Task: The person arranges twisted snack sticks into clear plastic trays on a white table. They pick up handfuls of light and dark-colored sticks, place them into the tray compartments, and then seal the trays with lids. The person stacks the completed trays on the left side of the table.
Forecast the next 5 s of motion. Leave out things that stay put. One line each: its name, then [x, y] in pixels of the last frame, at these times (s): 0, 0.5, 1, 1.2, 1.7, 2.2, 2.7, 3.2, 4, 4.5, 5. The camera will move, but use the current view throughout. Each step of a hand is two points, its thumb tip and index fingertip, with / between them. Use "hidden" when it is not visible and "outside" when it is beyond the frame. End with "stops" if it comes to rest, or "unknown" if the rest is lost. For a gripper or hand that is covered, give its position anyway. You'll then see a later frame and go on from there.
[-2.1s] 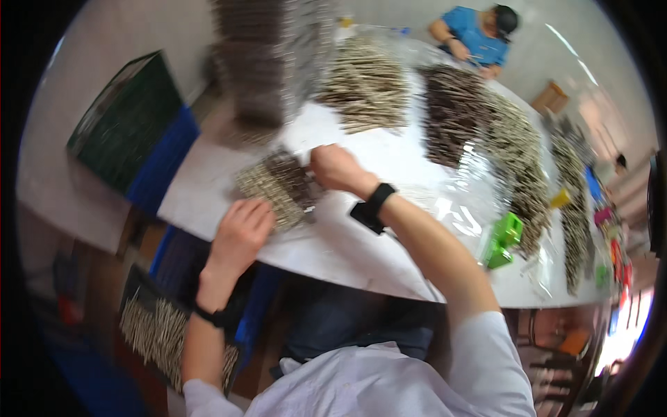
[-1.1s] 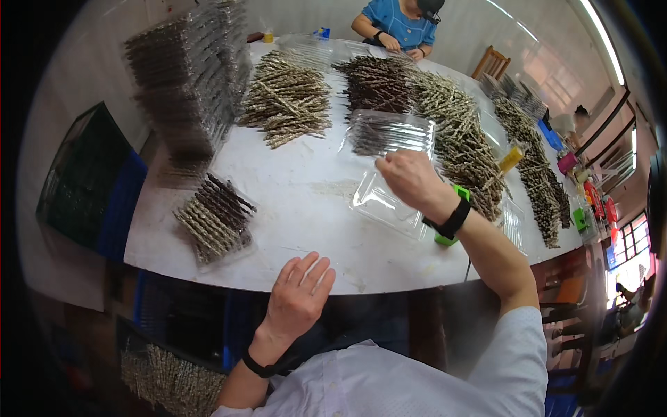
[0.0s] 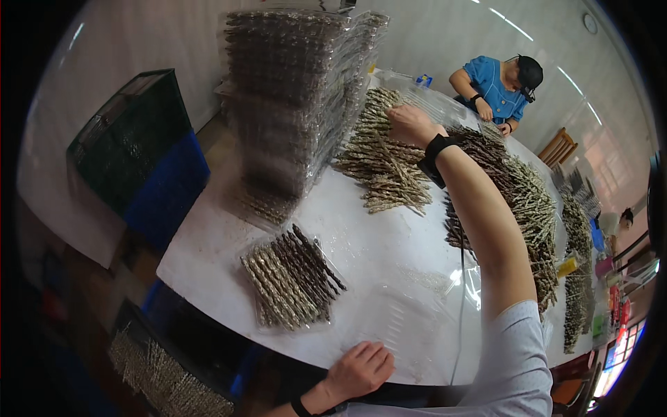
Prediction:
clear ribbed plastic tray: [404, 325] [404, 325] [404, 325] [404, 325] [400, 328] [391, 328] [401, 336] [407, 332] [406, 328] [404, 329] [411, 325]
bunch of light twisted sticks: hidden [394, 133] [408, 125] [433, 119] [470, 259] [423, 318] [388, 321] [386, 324] [426, 317] [416, 326] [397, 322]
left hand: [390, 367]/[388, 357] [389, 365]/[388, 356] [390, 365]/[388, 356] [391, 365]/[387, 356] [387, 370]/[379, 356] [387, 364]/[392, 358] [392, 366]/[394, 358] [395, 364]/[395, 356] [399, 361]/[398, 350] [398, 366]/[404, 357] [402, 364]/[407, 355]
right hand: [394, 128]/[395, 126] [396, 142]/[398, 134] [407, 126]/[410, 124] [422, 128]/[424, 132] [462, 259]/[458, 248] [414, 333]/[418, 325] [386, 336]/[394, 326] [385, 337]/[391, 328] [411, 332]/[414, 319] [410, 340]/[420, 331] [397, 333]/[406, 323]

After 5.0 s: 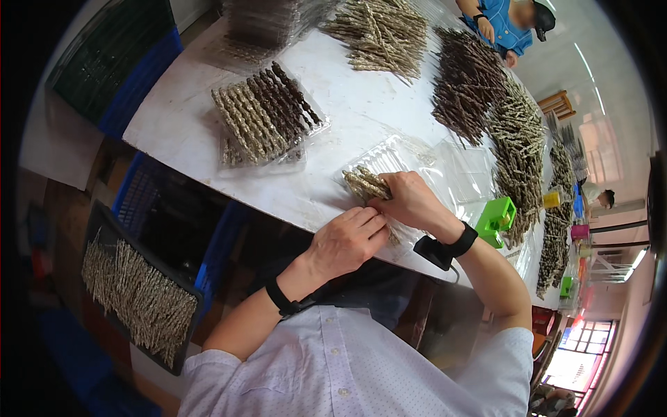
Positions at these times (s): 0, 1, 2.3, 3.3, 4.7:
clear ribbed plastic tray: [391, 186] [390, 193] [393, 196] stops
bunch of light twisted sticks: [373, 190] [395, 178] [416, 185] [385, 197] [386, 192]
right hand: [373, 203]/[383, 193] [382, 195]/[391, 192] [405, 198]/[403, 187] [385, 203]/[398, 201] [385, 199]/[396, 197]

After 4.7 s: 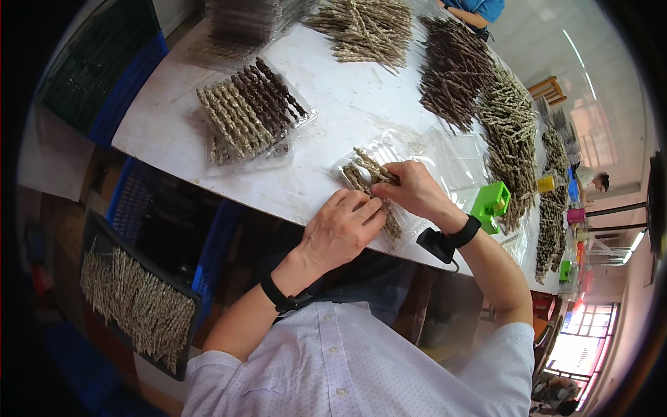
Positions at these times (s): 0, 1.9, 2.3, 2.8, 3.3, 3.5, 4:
right hand: [376, 189]/[387, 186] [384, 182]/[388, 181] [384, 182]/[393, 183] [386, 192]/[386, 189] [384, 175]/[394, 178] [388, 172]/[399, 180] [390, 185]/[402, 192]

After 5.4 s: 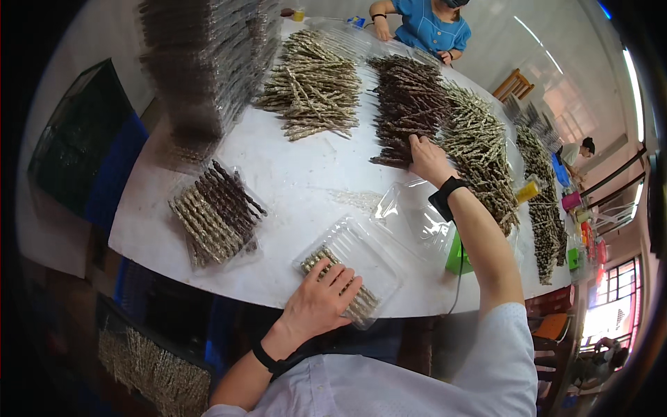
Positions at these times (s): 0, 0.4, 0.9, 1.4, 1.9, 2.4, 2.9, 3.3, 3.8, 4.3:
bunch of dark twisted sticks: [415, 153] [415, 152] [440, 133] [378, 158] [374, 241] [357, 255] [375, 231] [361, 252] [387, 240] [383, 232]
right hand: [414, 161]/[415, 150] [416, 154]/[414, 151] [433, 117]/[435, 122] [358, 162]/[363, 165] [372, 258]/[374, 241] [361, 268]/[360, 255] [371, 250]/[372, 243] [364, 264]/[371, 252] [377, 257]/[395, 257] [376, 246]/[385, 243]

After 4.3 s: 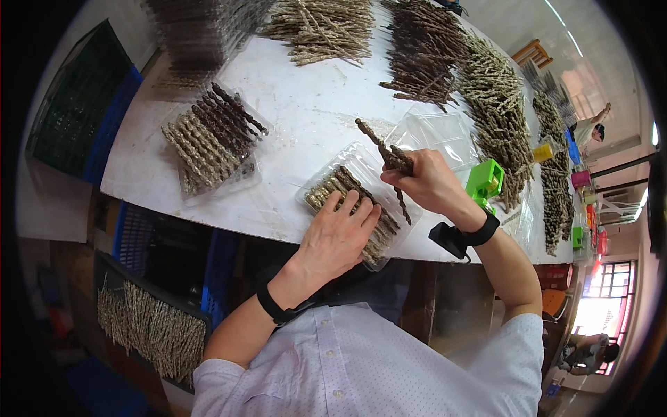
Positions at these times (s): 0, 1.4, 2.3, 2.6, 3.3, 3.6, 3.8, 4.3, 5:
bunch of dark twisted sticks: [394, 163] [398, 180] [388, 183] [395, 175] [388, 176] [383, 181] [384, 184] stops
right hand: [386, 177]/[396, 176] [399, 184]/[407, 187] [387, 178]/[392, 171] [399, 174]/[403, 175] [387, 168]/[393, 161] [383, 169]/[390, 163] [384, 169]/[394, 165] [385, 175]/[393, 172] [389, 178]/[403, 165]

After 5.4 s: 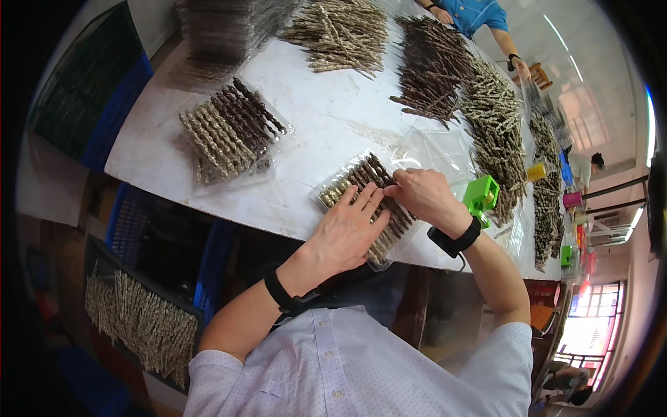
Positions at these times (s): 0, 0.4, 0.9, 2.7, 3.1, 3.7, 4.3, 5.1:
clear ribbed plastic tray: [368, 208] [368, 209] [365, 216] [234, 115] stops
bunch of light twisted sticks: [355, 222] [355, 222] [352, 226] [215, 125] stops
bunch of dark twisted sticks: [385, 194] [384, 196] [380, 204] [256, 105] stops
clear plastic lid: [438, 155] [438, 155] [438, 155] [438, 155] [438, 155] [423, 158] [327, 134] [245, 119]
left hand: [364, 251]/[384, 211] [363, 251]/[385, 211] [356, 263]/[364, 250] [311, 230]/[325, 220] [360, 249]/[378, 239] [342, 268]/[361, 249] [257, 195]/[232, 138] [210, 116]/[195, 109]
right hand: [388, 190]/[405, 186] [393, 189]/[384, 178] [405, 204]/[405, 205] unknown

